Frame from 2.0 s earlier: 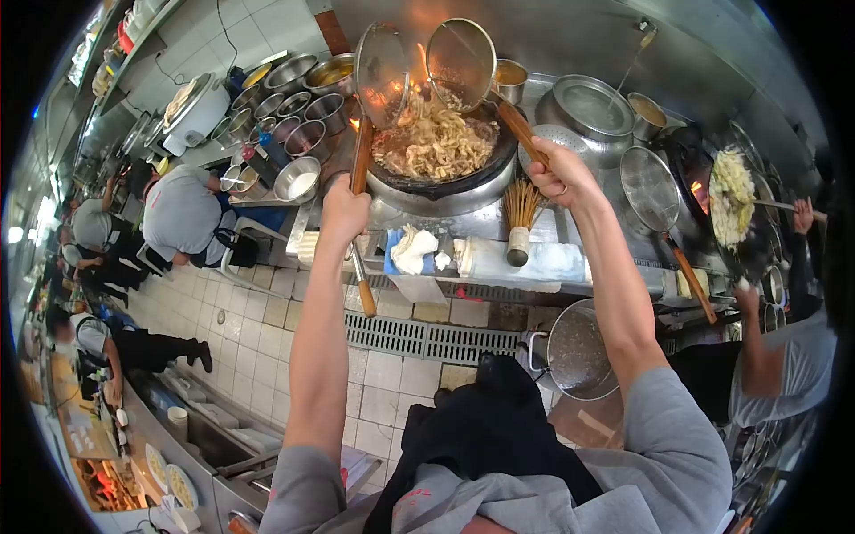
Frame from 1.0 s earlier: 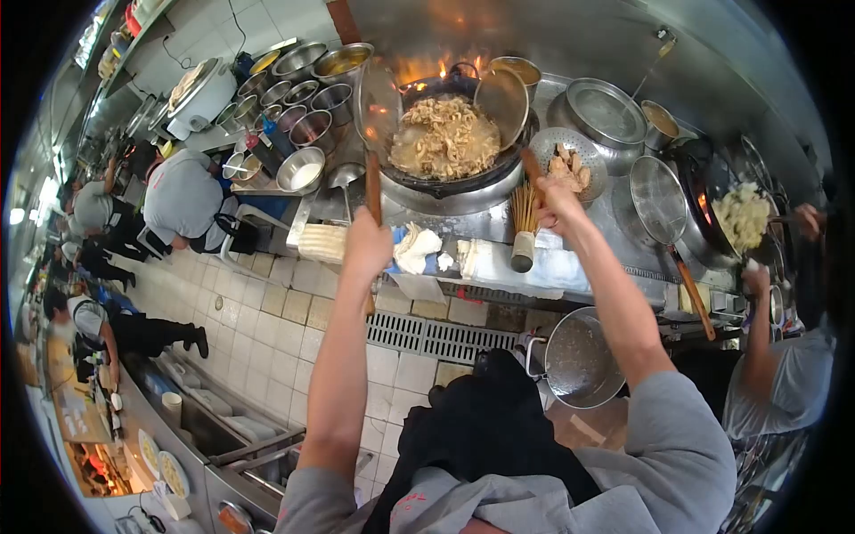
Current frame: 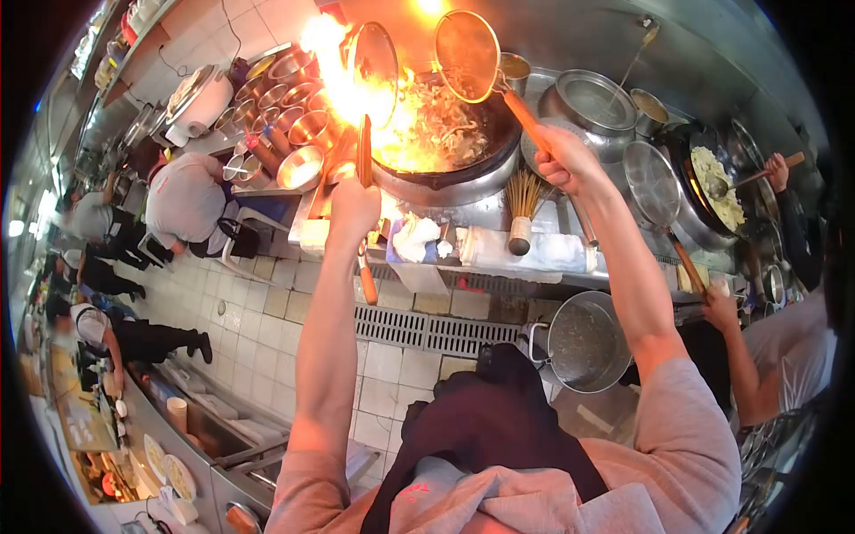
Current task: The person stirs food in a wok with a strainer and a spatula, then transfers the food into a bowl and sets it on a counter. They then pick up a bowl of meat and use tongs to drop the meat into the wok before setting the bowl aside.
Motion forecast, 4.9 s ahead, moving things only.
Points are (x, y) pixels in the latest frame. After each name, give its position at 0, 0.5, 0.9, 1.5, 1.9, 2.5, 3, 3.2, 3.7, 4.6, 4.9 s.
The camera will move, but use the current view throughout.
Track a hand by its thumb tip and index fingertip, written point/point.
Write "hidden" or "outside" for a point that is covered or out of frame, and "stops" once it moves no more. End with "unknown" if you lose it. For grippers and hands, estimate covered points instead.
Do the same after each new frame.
large flat mesh strainer with wooden handle and end loop: (374, 77) (338, 88) (333, 92) (330, 85) (355, 63) (392, 78) (420, 79) (413, 84) (390, 93) (371, 79) (395, 84)
wire-framed mesh strainer with wooden handle: (468, 56) (410, 136) (427, 124) (407, 123) (497, 61) (504, 55) (472, 83) (464, 75) (462, 148) (477, 78) (482, 76)
batch of fried meat strips: (438, 127) (443, 132) (436, 138) (451, 133) (448, 118) (454, 112) (451, 123) (450, 126) (447, 139) (445, 127) (446, 126)
left hand: (369, 188)/(368, 190) (353, 210)/(348, 199) (355, 214)/(353, 204) (350, 213)/(344, 203) (365, 193)/(360, 186) (389, 181)/(385, 169) (391, 190)/(395, 178) (373, 210)/(373, 184) (345, 240)/(345, 211) (347, 191)/(347, 179) (378, 171)/(376, 165)
right hand: (538, 129)/(536, 136) (514, 197)/(507, 194) (513, 189)/(507, 190) (479, 181)/(481, 197) (554, 146)/(546, 151) (546, 133)/(544, 129) (532, 145)/(528, 152) (551, 161)/(545, 157) (569, 223)/(568, 195) (548, 145)/(544, 137) (528, 132)/(530, 143)

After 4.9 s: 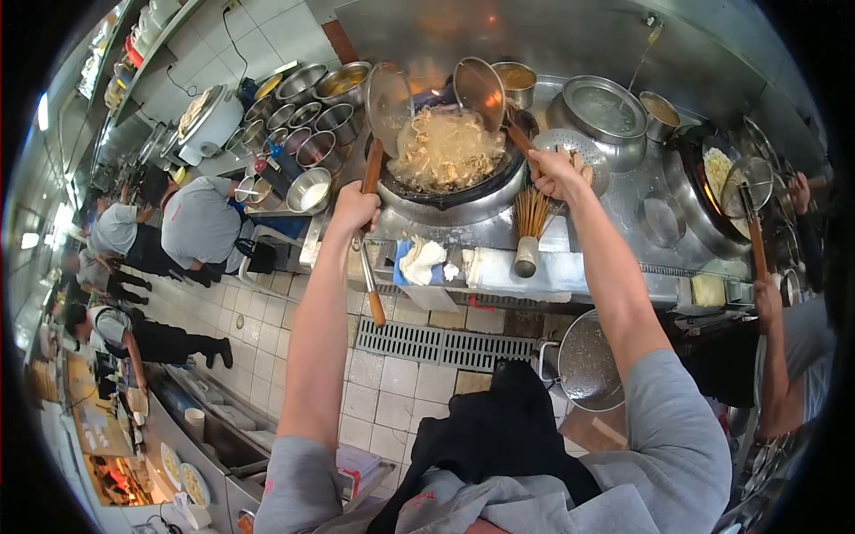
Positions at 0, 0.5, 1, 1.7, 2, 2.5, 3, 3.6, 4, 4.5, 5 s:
large flat mesh strainer with wooden handle and end loop: (389, 109) (411, 105) (433, 38) outside (443, 9) (412, 92) (409, 91) (361, 140) (352, 112) (379, 119) (407, 153)
wire-framed mesh strainer with wooden handle: (480, 93) (474, 108) (518, 96) (539, 80) (525, 79) (478, 98) (464, 92) (431, 177) (418, 179) (461, 119) (460, 121)
batch of fried meat strips: (446, 148) (455, 153) (451, 148) (451, 148) (451, 148) (445, 149) (448, 152) (434, 171) (430, 162) (437, 154) (443, 151)
left hand: (377, 200)/(375, 193) (375, 226)/(378, 207) (381, 188)/(383, 164) (459, 8)/(458, 3) (377, 113)/(381, 96) (386, 191)/(387, 184) (358, 220)/(364, 199) (295, 294)/(301, 255) (306, 247)/(314, 221) (319, 194)/(320, 189) (363, 225)/(357, 224)
right hand: (530, 151)/(532, 162) (553, 172)/(554, 181) (588, 215)/(586, 201) (587, 217)/(592, 200) (576, 204)/(579, 189) (521, 158)/(520, 169) (555, 178)/(549, 177) (586, 273)/(585, 239) (551, 266)/(551, 236) (512, 196)/(514, 190) (462, 232)/(466, 223)

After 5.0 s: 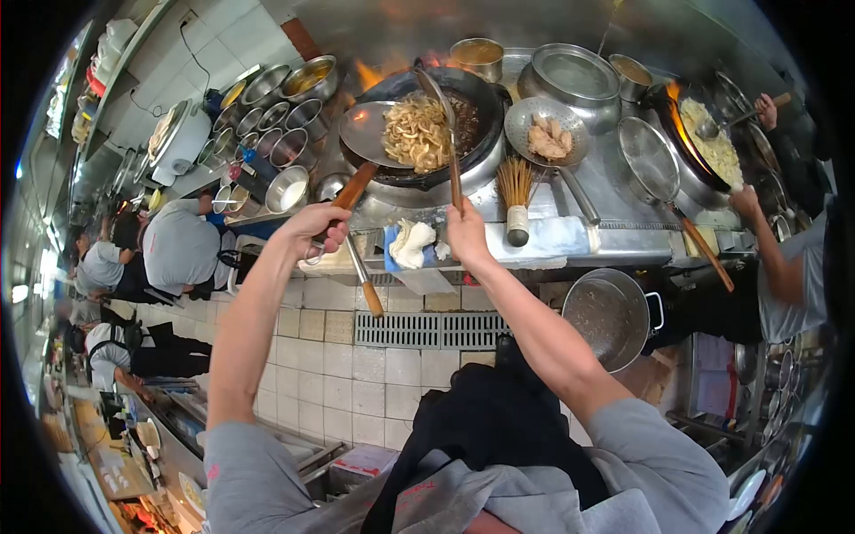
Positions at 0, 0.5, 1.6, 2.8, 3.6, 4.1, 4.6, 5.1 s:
large flat mesh strainer with wooden handle and end loop: (385, 133) (409, 132) (383, 92) (374, 112) (332, 86) (310, 89) (314, 82) (320, 68)
wire-framed mesh strainer with wooden handle: (434, 96) (423, 77) (438, 134) (452, 45) (466, 39) (434, 116) (381, 149) (413, 110)
batch of fried meat strips: (419, 131) (422, 121) (396, 77) (399, 106) (369, 71) (361, 67) (361, 63) (366, 54)
left hand: (349, 212)/(342, 213) (399, 197)/(400, 201) (361, 179)/(373, 177) (377, 215)/(373, 212) (329, 195)/(325, 190) (308, 194)/(305, 188) (305, 189)/(302, 183) (315, 177)/(313, 168)
right hand: (451, 207)/(452, 198) (484, 171)/(486, 159) (474, 177)/(475, 190) (519, 124)/(521, 139) (541, 118)/(537, 117) (515, 165)/(516, 176) (446, 181)/(439, 189) (473, 150)/(476, 158)

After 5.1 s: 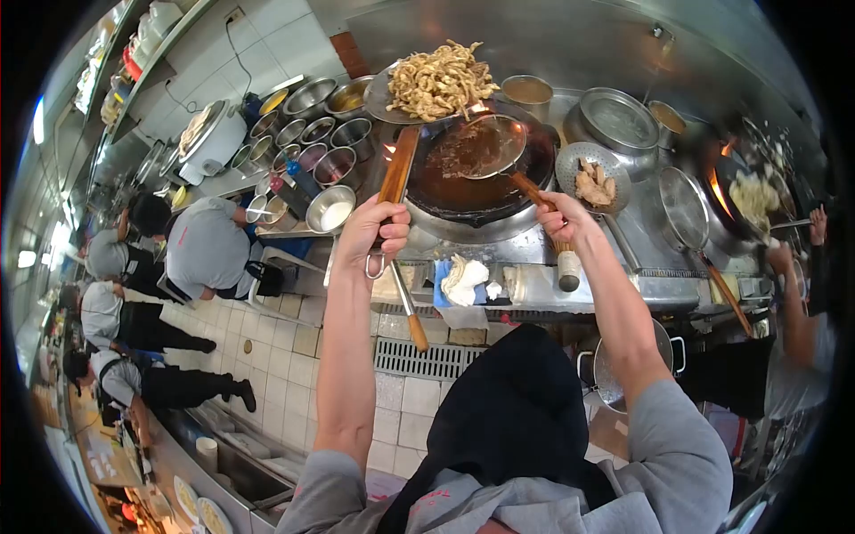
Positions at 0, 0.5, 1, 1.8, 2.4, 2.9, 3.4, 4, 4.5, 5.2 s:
large flat mesh strainer with wooden handle and end loop: (418, 91) (429, 102) (432, 105) (443, 108) (446, 109) (445, 107) (475, 111) outside (466, 142) (338, 278)
wire-framed mesh strainer with wooden handle: (484, 147) (460, 159) (566, 66) (512, 135) (482, 163) (565, 85) (532, 85) outside (521, 112) (430, 158)
batch of fried meat strips: (440, 81) (450, 91) (456, 95) (465, 99) (469, 99) (466, 100) (493, 103) outside (461, 143) (336, 278)
left hand: (400, 206)/(397, 196) (410, 219)/(404, 211) (425, 233)/(422, 219) (435, 245)/(430, 231) (434, 247)/(433, 228) (445, 250)/(437, 233) (476, 248)/(467, 234) (428, 131)/(415, 126) (503, 247)/(491, 239) (460, 402)/(440, 371)
right hand: (539, 194)/(542, 203) (544, 217)/(542, 223) (598, 158)/(599, 155) (580, 201)/(579, 202) (571, 219)/(570, 230) (602, 148)/(607, 132) (586, 171)/(585, 171) (605, 52)/(611, 65) (586, 179)/(591, 192) (570, 235)/(583, 264)

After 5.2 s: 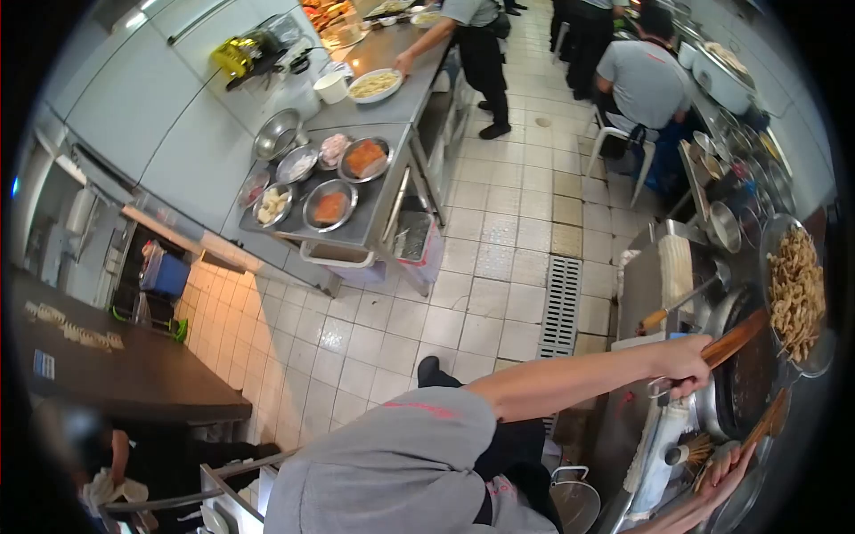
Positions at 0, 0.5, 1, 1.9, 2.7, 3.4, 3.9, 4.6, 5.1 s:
large flat mesh strainer with wooden handle and end loop: (796, 294) (329, 117) (193, 147) (214, 155) (231, 135) (243, 122) (262, 101) (337, 49) (346, 40)
wire-framed mesh strainer with wooden handle: (808, 340) (423, 106) (225, 120) (253, 102) (312, 83) (267, 79) (313, 79) (376, 32) (365, 53)
batch of fried meat strips: (796, 292) (352, 112) (221, 138) (237, 149) (244, 137) (253, 124) (277, 104) (341, 62) (348, 65)
large stainless steel bowl: (278, 133) (278, 133) (278, 133) (278, 133) (278, 133) (289, 127) (334, 115) (360, 86) (360, 86)
left hand: (701, 382)/(711, 360) (283, 303)/(301, 269) (205, 250)/(204, 237) (210, 251)/(213, 241) (241, 223)/(239, 216) (256, 210)/(252, 203) (271, 184)/(269, 179) (376, 118)/(362, 117) (391, 103)/(372, 102)
right hand: (753, 446)/(737, 459) (445, 295)/(437, 302) (249, 190)/(252, 191) (282, 166)/(291, 158) (368, 96)/(370, 97) (333, 98)/(331, 103) (386, 94)/(387, 101) (442, 74)/(436, 79) (409, 99)/(408, 95)

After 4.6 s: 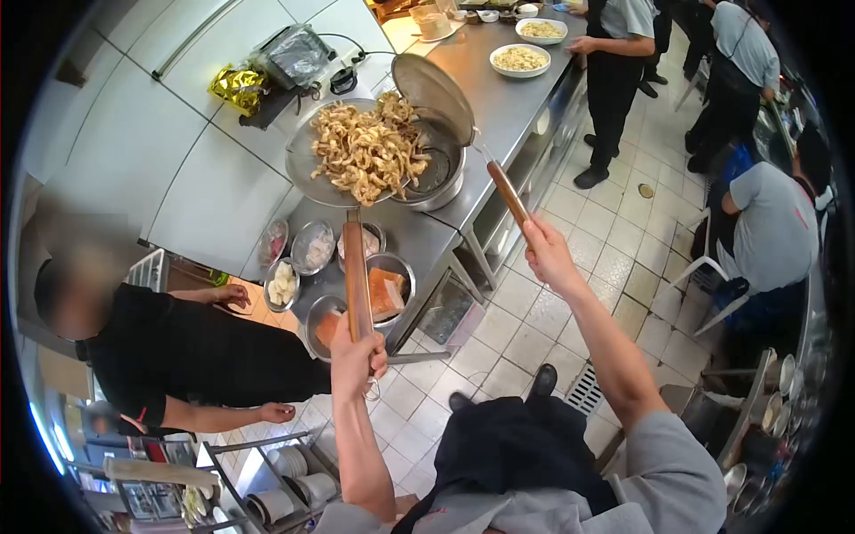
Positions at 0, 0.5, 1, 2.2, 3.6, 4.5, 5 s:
large flat mesh strainer with wooden handle and end loop: (347, 152) (381, 105) (373, 95) (320, 64) hidden hidden hidden
wire-framed mesh strainer with wooden handle: (433, 99) (423, 114) (418, 115) (419, 95) hidden hidden hidden
batch of fried meat strips: (369, 148) (398, 123) (402, 138) (402, 138) hidden hidden hidden
left hand: (381, 337)/(370, 307) (432, 253)/(407, 236) (408, 247)/(387, 226) (320, 247)/(312, 219) unknown
right hand: (526, 224)/(518, 215) (472, 218)/(477, 201) (502, 217)/(500, 189) (484, 246)/(498, 221) unknown

